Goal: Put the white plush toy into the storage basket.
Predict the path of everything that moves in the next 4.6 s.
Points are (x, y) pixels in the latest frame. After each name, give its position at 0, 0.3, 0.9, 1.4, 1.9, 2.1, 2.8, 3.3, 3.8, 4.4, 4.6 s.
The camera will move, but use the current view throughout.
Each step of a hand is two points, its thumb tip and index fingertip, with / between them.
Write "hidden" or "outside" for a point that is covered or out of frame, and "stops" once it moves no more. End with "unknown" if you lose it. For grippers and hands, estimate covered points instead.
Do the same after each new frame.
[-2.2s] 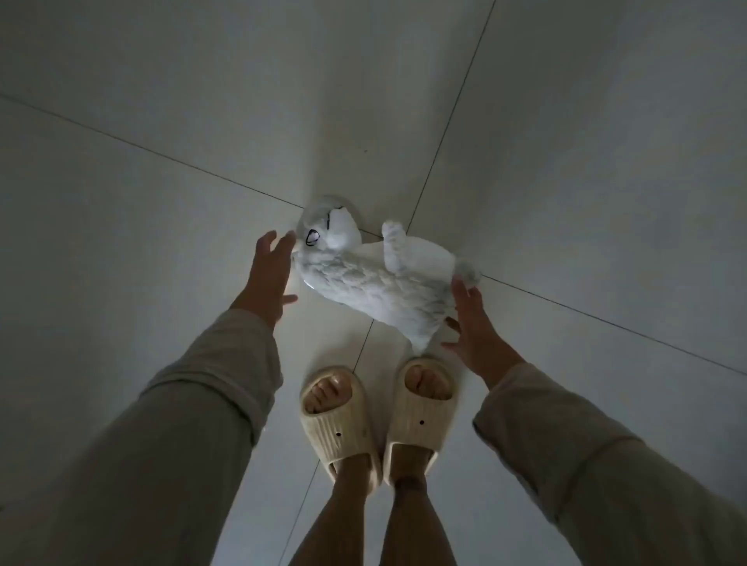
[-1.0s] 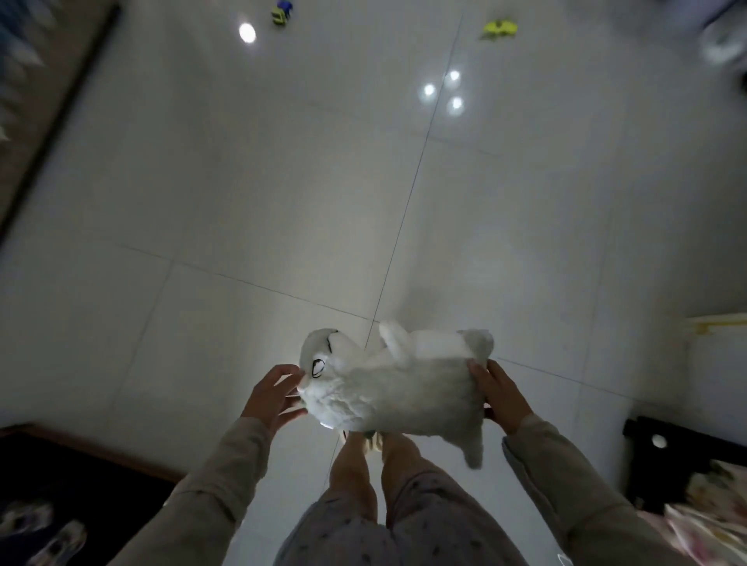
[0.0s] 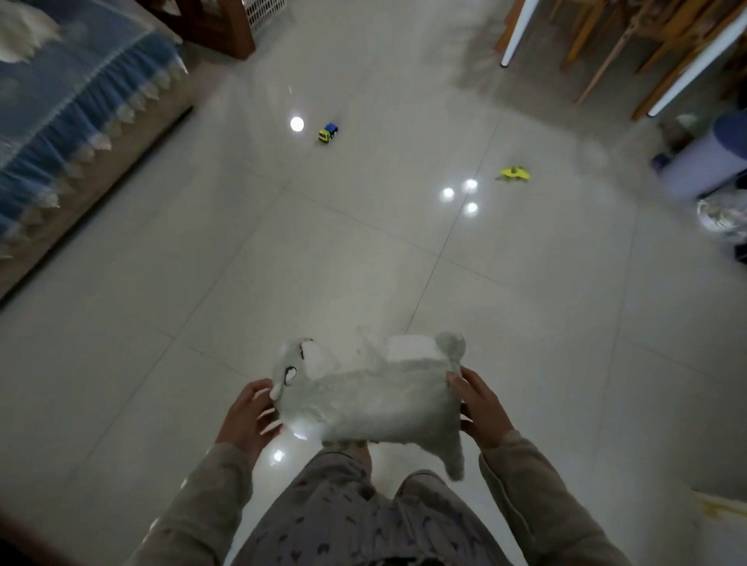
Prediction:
white plush dinosaur toy: (371, 397) (420, 282) (453, 157) (451, 88) outside outside outside outside outside outside outside
left hand: (277, 393)/(278, 389) (336, 280)/(338, 273) (390, 159)/(391, 152) (397, 88)/(400, 79) outside outside outside outside outside outside outside
right hand: (445, 373)/(441, 366) (492, 273)/(488, 274) (506, 149)/(501, 157) (498, 85)/(494, 94) outside/(511, 5) outside outside outside outside outside outside

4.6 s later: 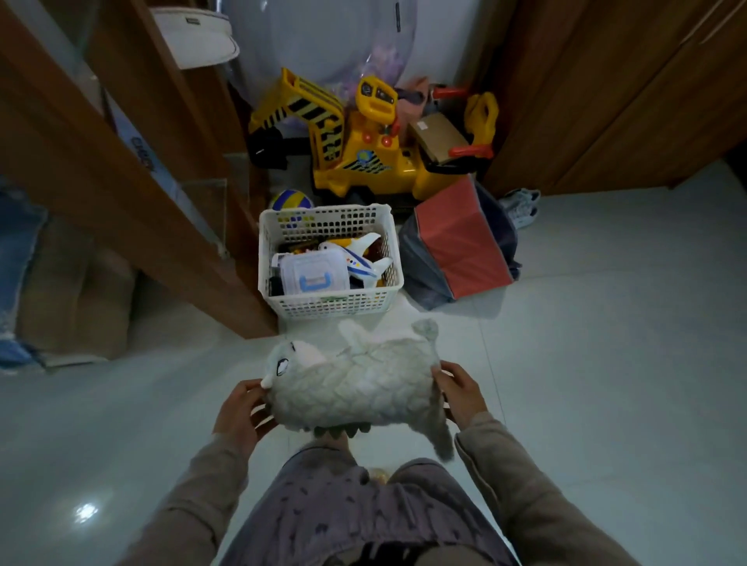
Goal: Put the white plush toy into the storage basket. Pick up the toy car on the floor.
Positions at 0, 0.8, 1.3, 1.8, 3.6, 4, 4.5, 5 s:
white plush dinosaur toy: (355, 384) (368, 258) (330, 244) (307, 277) (293, 276) stops
left hand: (266, 395)/(269, 390) (299, 250)/(301, 246) (277, 243)/(279, 243) (266, 281)/(268, 278) (305, 321)/(310, 311) (424, 424)/(422, 417) (443, 487)/(441, 478) outside
right hand: (432, 371)/(429, 369) (430, 242)/(423, 248) (373, 231)/(372, 227) (337, 273)/(335, 271) (424, 250)/(419, 246) (371, 273)/(369, 277) (314, 351)/(319, 355) (281, 407)/(288, 404)

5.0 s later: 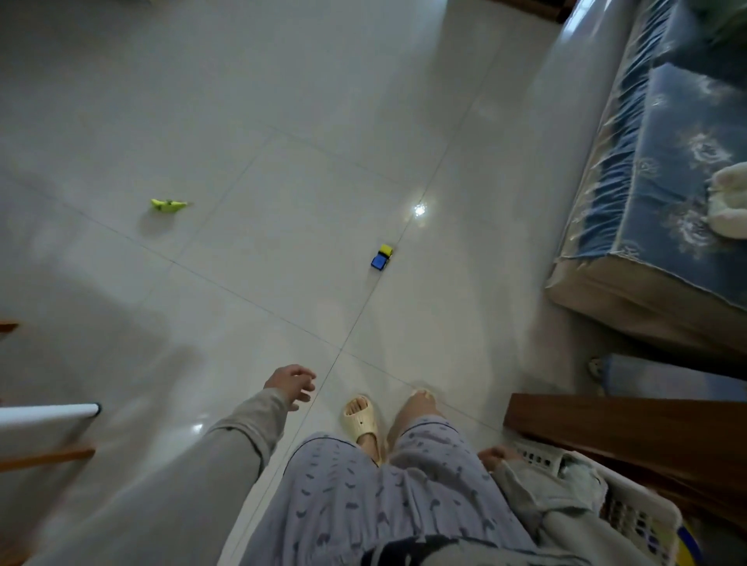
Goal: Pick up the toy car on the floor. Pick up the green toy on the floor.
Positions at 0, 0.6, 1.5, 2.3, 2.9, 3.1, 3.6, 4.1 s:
yellow and blue toy car: (382, 257) (382, 257) (382, 257) (383, 257) (410, 255) (433, 272) (440, 249) (356, 191)
left hand: (306, 381)/(314, 380) (308, 340)/(315, 343) (342, 237)/(349, 239) (336, 279)/(340, 280) (343, 259)/(349, 263) (336, 247)/(345, 250) (303, 279)/(309, 280) (269, 299)/(273, 303)
right hand: (483, 464)/(479, 466) (461, 285)/(454, 284) (443, 244)/(439, 244) (373, 255)/(390, 259) (398, 257)/(403, 258) (420, 272)/(427, 278) (433, 250)/(448, 256) (350, 195)/(362, 192)

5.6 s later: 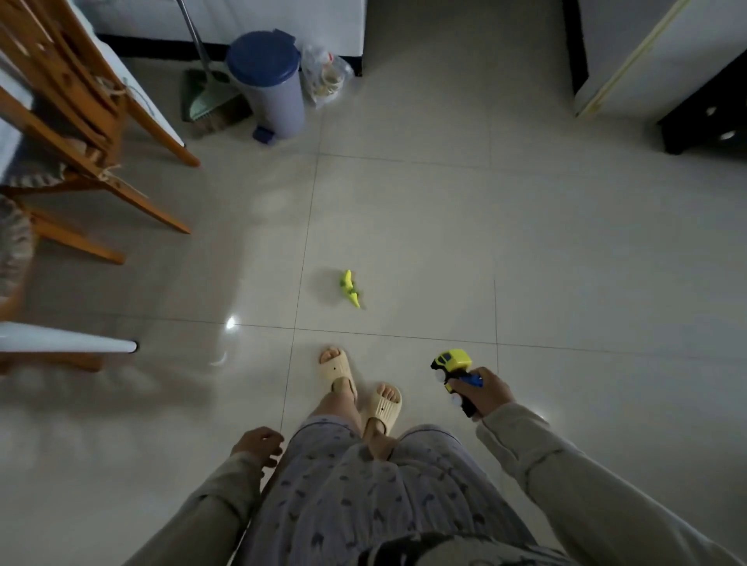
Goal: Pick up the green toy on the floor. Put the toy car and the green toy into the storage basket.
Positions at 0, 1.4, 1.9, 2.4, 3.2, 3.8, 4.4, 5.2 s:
yellow and blue toy car: (459, 378) (426, 286) (386, 282) (396, 295) (414, 277) (424, 239) (333, 274) (218, 322)
yellow-green crocodile toy: (350, 288) (350, 288) (350, 288) (350, 288) (293, 293) (259, 310) (379, 461) (208, 561)
left hand: (277, 443)/(281, 447) (330, 272)/(334, 279) (348, 282)/(338, 287) (350, 290)/(342, 291) (289, 304)/(280, 304) (260, 325)/(247, 320) (405, 465)/(390, 479) (221, 562)/outside
right hand: (449, 383)/(463, 386) (418, 286)/(427, 293) (380, 280)/(388, 285) (390, 293)/(398, 298) (402, 277)/(417, 283) (420, 245)/(434, 242) (335, 284)/(338, 272) (225, 331)/(231, 318)

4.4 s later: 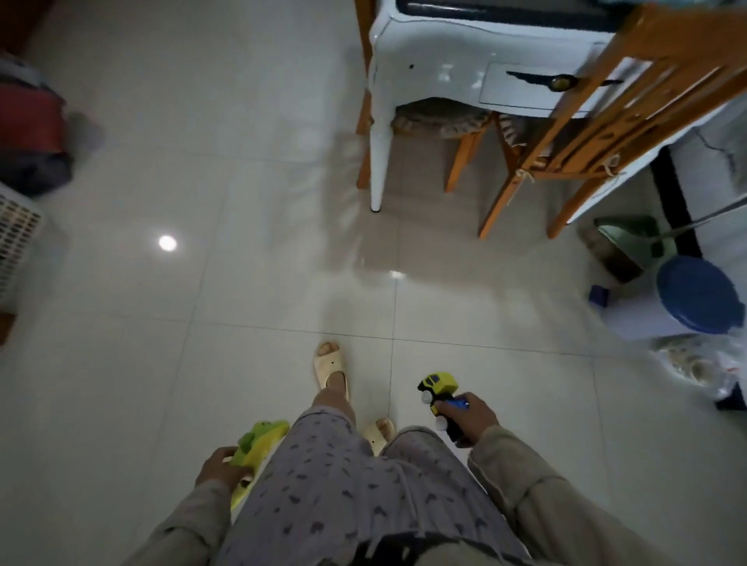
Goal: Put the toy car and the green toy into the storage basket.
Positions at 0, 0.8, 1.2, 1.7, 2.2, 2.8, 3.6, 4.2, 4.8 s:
yellow and blue toy car: (445, 403) (392, 290) (338, 188) (254, 104) (207, 67) (93, 18) outside outside outside
yellow-green crocodile toy: (256, 453) (201, 299) (199, 275) (188, 242) (84, 159) (24, 132) outside outside outside
left hand: (247, 486)/(238, 464) (199, 313)/(191, 304) (201, 284)/(189, 286) (197, 242)/(186, 257) (90, 159)/(85, 174) (31, 131)/(27, 140) outside outside outside
right hand: (434, 406)/(448, 407) (384, 296)/(396, 301) (328, 191)/(343, 195) (247, 106)/(259, 108) (216, 79)/(209, 70) (94, 28)/(98, 19) outside outside outside

